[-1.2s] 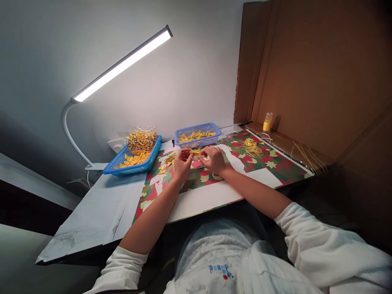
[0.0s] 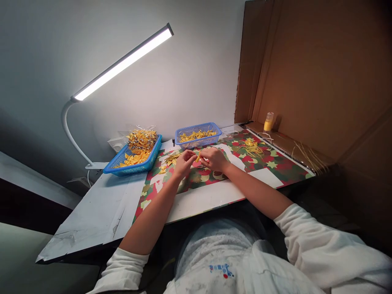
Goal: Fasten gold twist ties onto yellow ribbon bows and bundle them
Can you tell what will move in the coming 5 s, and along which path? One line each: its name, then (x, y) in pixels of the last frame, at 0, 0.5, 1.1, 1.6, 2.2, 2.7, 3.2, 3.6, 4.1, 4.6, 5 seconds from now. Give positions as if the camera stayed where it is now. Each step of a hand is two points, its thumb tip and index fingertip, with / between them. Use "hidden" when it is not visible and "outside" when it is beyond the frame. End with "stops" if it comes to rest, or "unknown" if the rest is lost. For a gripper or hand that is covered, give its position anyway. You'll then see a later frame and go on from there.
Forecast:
right hand: (201, 158)/(202, 161) (201, 158)/(200, 160) (200, 159)/(202, 158) (201, 158)/(203, 160) (201, 160)/(207, 162) (200, 159)/(206, 162) (199, 160)/(206, 162) (201, 156)/(202, 160) (202, 152)/(200, 154) (204, 153)/(199, 150) (198, 157)/(198, 155)

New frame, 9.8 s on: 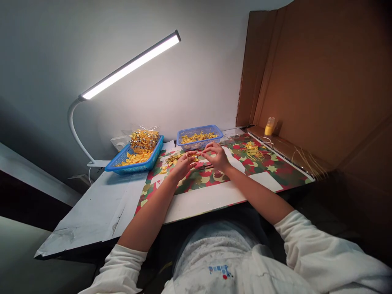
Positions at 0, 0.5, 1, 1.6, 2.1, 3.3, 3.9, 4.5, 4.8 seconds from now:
left hand: (196, 158)/(196, 154) (196, 159)/(198, 153) (198, 159)/(201, 153) (197, 158)/(197, 149) (200, 158)/(198, 157) (199, 158)/(197, 157) (199, 158)/(196, 159) (199, 159)/(198, 158) (199, 160)/(197, 162)
right hand: (203, 153)/(202, 155) (226, 140)/(226, 134) (200, 160)/(201, 158) (202, 156)/(203, 155) (205, 156)/(204, 155) (200, 157)/(203, 156) (202, 155)/(201, 150) (202, 157)/(201, 159) (203, 157)/(202, 160)

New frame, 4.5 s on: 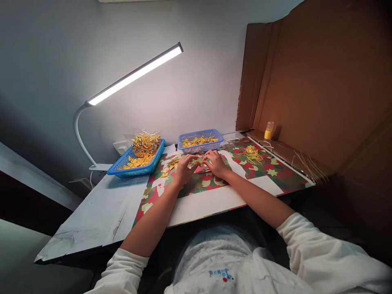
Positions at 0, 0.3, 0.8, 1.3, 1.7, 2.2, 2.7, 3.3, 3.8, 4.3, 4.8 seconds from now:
yellow ribbon bow bundle with gold twist tie: (201, 162) (201, 164) (199, 164) (200, 163) (199, 163) (192, 162) (192, 160) (200, 160) (201, 159) (208, 151) hidden
left hand: (200, 163)/(199, 161) (200, 163)/(198, 166) (197, 159)/(198, 162) (200, 161)/(199, 163) (198, 160)/(197, 162) (189, 154)/(191, 157) (188, 153)/(189, 156) (197, 159)/(195, 156) (199, 162)/(197, 155) (196, 160)/(195, 158) (198, 162)/(196, 160)
right hand: (203, 161)/(202, 163) (204, 161)/(203, 164) (203, 162)/(201, 164) (203, 160)/(203, 161) (204, 157)/(204, 154) (205, 154)/(206, 153) (206, 152)/(209, 153) (207, 153)/(206, 152) (206, 155)/(205, 155) (207, 153)/(207, 150) (210, 154)/(209, 149)

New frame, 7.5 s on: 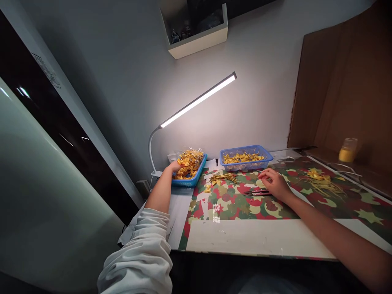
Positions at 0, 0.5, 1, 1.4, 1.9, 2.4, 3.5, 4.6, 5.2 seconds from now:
handful of yellow ribbon bows: hidden hidden hidden hidden hidden hidden hidden (179, 162) (212, 175)

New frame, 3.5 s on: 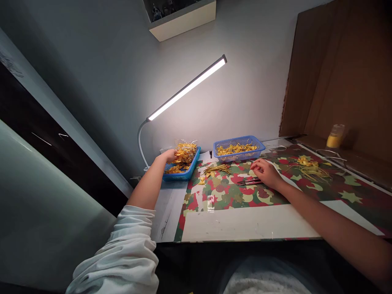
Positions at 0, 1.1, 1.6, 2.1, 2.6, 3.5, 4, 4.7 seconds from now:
handful of yellow ribbon bows: hidden (171, 156) (205, 168) (206, 177) stops
left hand: (180, 160)/(178, 159) (176, 157)/(175, 157) (201, 167)/(206, 167) (203, 165)/(205, 160) (177, 167)/(177, 162) (192, 163)/(192, 164) (186, 170)/(186, 168) (196, 151)/(197, 149)
right hand: (254, 169)/(251, 171) (253, 169)/(250, 172) (253, 169)/(250, 171) (253, 170)/(250, 172) (253, 171)/(250, 173) (253, 172)/(250, 174) (253, 172)/(250, 174) (255, 162)/(251, 158)

